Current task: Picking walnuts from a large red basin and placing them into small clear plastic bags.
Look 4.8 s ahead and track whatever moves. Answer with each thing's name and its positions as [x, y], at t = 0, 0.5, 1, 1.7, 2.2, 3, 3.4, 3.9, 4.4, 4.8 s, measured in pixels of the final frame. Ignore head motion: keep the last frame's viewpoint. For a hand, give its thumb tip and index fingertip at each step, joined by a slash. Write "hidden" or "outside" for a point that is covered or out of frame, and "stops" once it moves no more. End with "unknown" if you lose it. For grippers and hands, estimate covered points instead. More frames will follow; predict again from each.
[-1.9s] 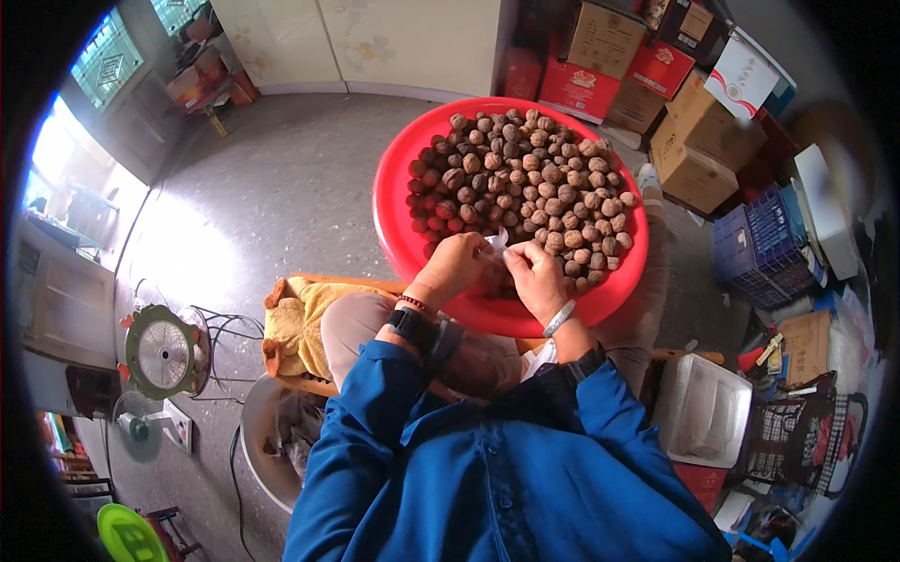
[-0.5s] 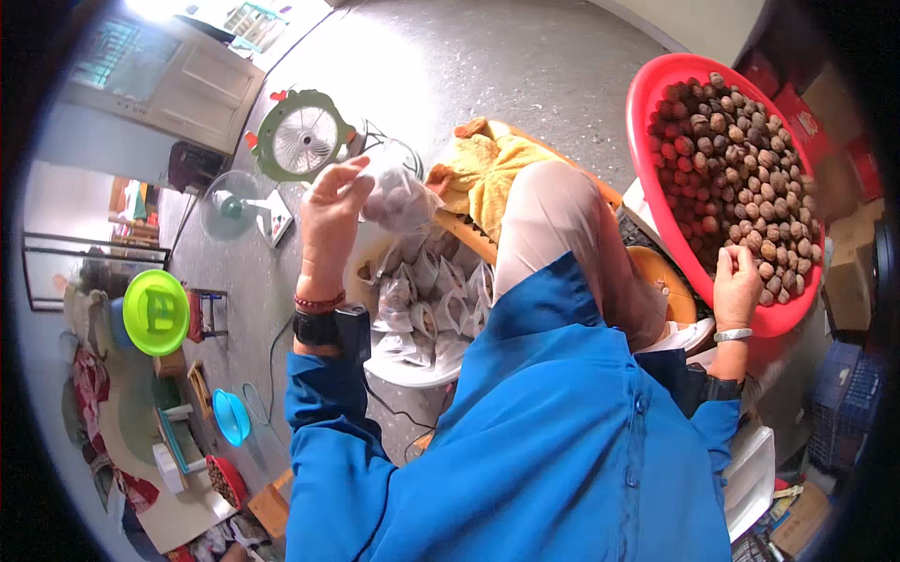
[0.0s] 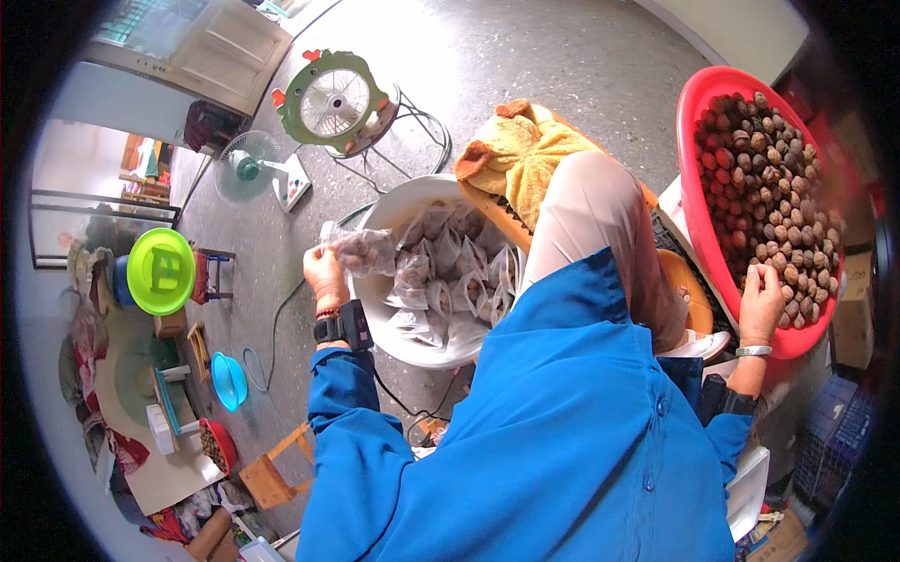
clear plastic bag of walnuts: [363, 251] [386, 274] [412, 250] hidden hidden hidden hidden hidden hidden hidden
small clear plastic bag: hidden hidden hidden hidden hidden hidden [737, 492] [797, 430] [772, 248] [745, 224]
left hand: [335, 240]/[331, 240] [352, 275]/[354, 272] [387, 254]/[391, 253] [437, 189]/[437, 181] [703, 122]/[706, 120] [730, 167]/[735, 166] [733, 176]/[737, 176] [741, 183]/[743, 184] [756, 210]/[748, 213] [754, 207]/[745, 214]
right hand: [755, 265]/[756, 268] [750, 263]/[751, 266] [757, 269]/[758, 272] [748, 263]/[750, 269] [745, 260]/[749, 263] [751, 485]/[753, 494] [732, 470]/[739, 475] [787, 438]/[784, 443] [768, 252]/[762, 255] [753, 225]/[752, 228]

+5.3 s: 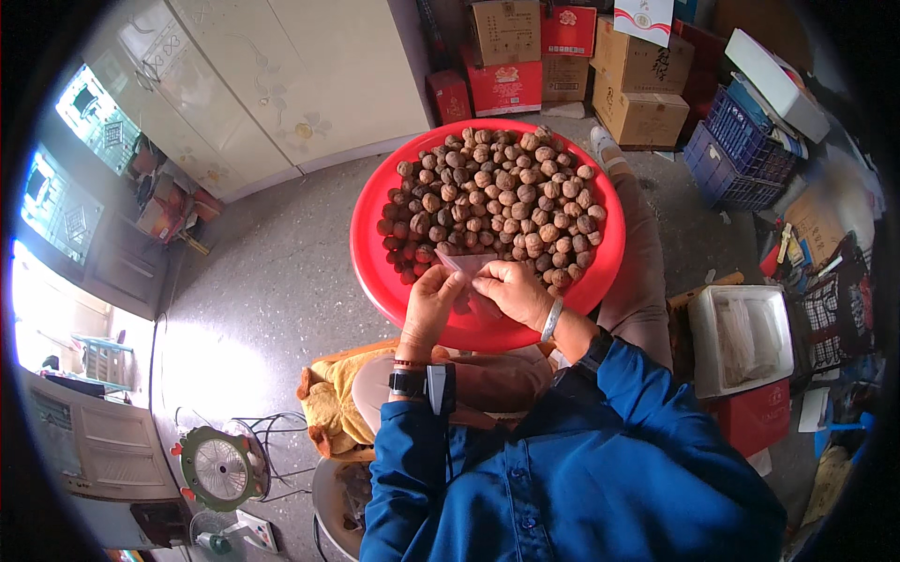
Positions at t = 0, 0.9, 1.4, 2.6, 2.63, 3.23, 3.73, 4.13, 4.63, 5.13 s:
left hand: [461, 268]/[464, 278] [428, 260]/[428, 259] [441, 264]/[443, 260] stops
right hand: [475, 279]/[476, 281] [506, 282]/[501, 270] [505, 300]/[498, 284] [500, 313]/[501, 290] [500, 313]/[502, 292] [497, 263]/[497, 253] [469, 281]/[466, 269] [485, 256]/[482, 250] [538, 307]/[540, 299] [507, 281]/[511, 275]

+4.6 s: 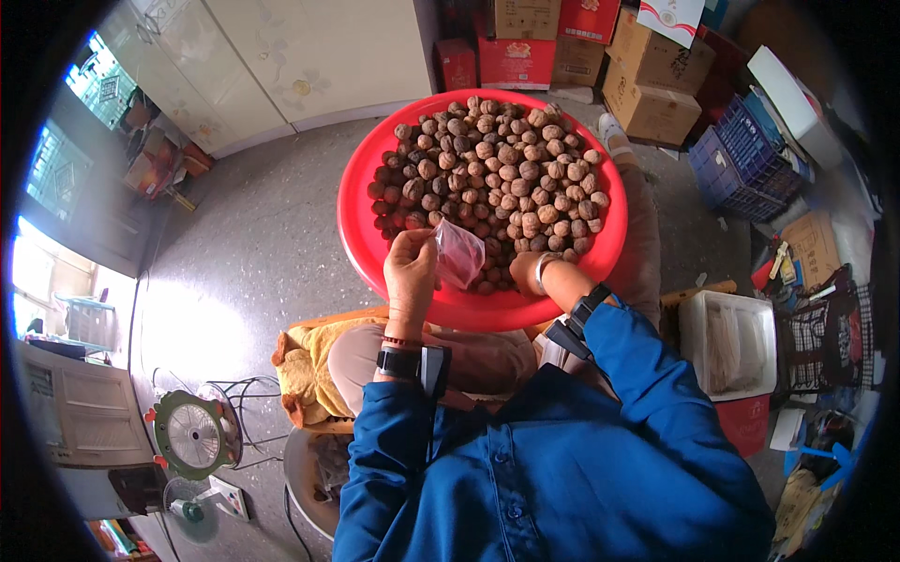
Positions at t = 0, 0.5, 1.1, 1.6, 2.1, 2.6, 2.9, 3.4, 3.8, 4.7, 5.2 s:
right hand: [526, 288]/[529, 280] [498, 259]/[502, 253] [488, 222]/[493, 218] [495, 258]/[494, 250] [491, 293]/[475, 285] [500, 297]/[493, 292] [473, 249]/[477, 240] [462, 226]/[462, 213] [463, 236]/[471, 237] [470, 225]/[478, 232] [517, 207]/[525, 205]

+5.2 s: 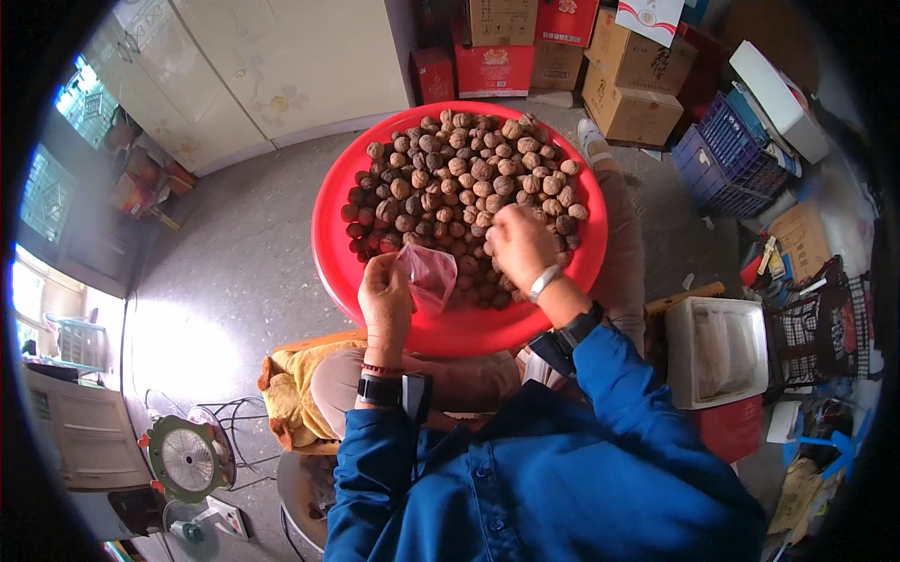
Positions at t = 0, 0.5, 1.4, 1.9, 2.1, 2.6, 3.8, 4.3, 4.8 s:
right hand: [494, 225]/[502, 222] [559, 220]/[572, 212] [539, 217]/[543, 208] [541, 214]/[550, 204] [531, 215]/[541, 210] [451, 251]/[464, 239] [480, 284]/[471, 269] [466, 250]/[479, 246] [449, 257]/[449, 239]

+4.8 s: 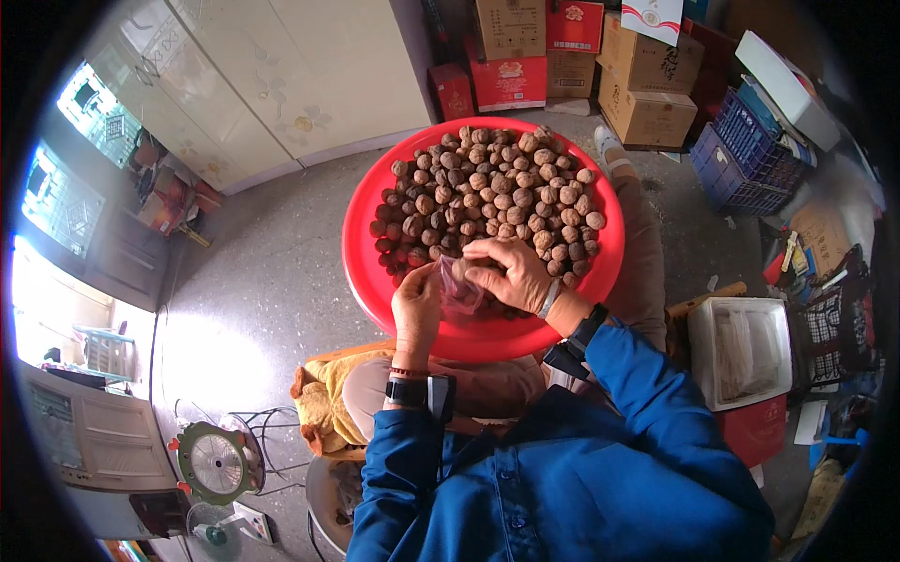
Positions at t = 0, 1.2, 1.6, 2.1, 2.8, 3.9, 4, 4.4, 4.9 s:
brown walnut: hidden [524, 234] [478, 247] hidden hidden hidden hidden hidden hidden
brown walnut: hidden hidden hidden hidden hidden hidden hidden [544, 195] [464, 274]
right hand: [470, 268]/[470, 251] [524, 235]/[535, 224] [479, 259]/[481, 238] [472, 277]/[490, 274] [480, 266]/[484, 269] [541, 201]/[548, 183] [546, 197]/[551, 170] [541, 197]/[549, 185] [471, 265]/[476, 246]

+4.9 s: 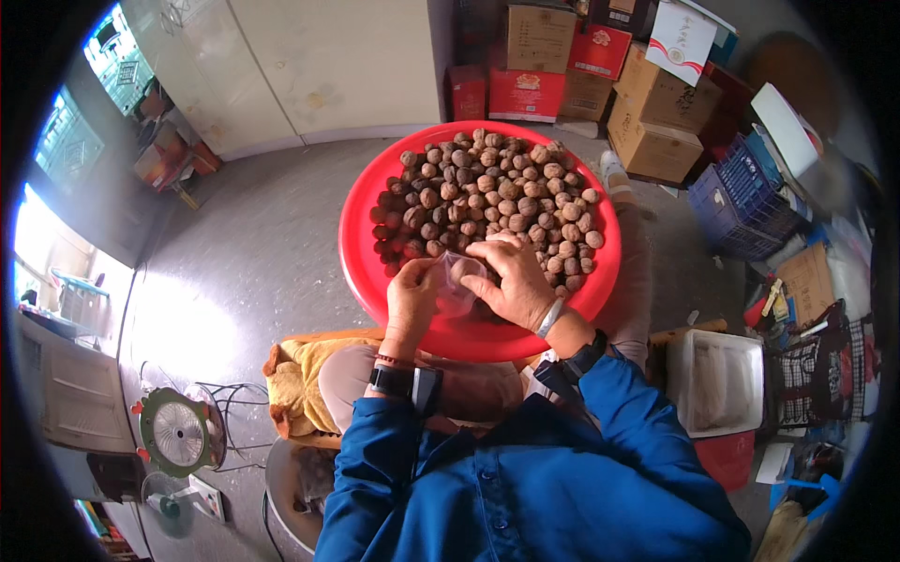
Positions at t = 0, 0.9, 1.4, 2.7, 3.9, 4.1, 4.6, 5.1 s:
brown walnut: hidden [572, 212] [546, 231] hidden hidden hidden hidden hidden
right hand: [473, 263]/[481, 245] [568, 213]/[578, 198] [540, 228]/[550, 218] [582, 218]/[598, 207] [487, 269]/[495, 248] [546, 239]/[554, 228] [590, 246]/[591, 226] [580, 233]/[586, 228]

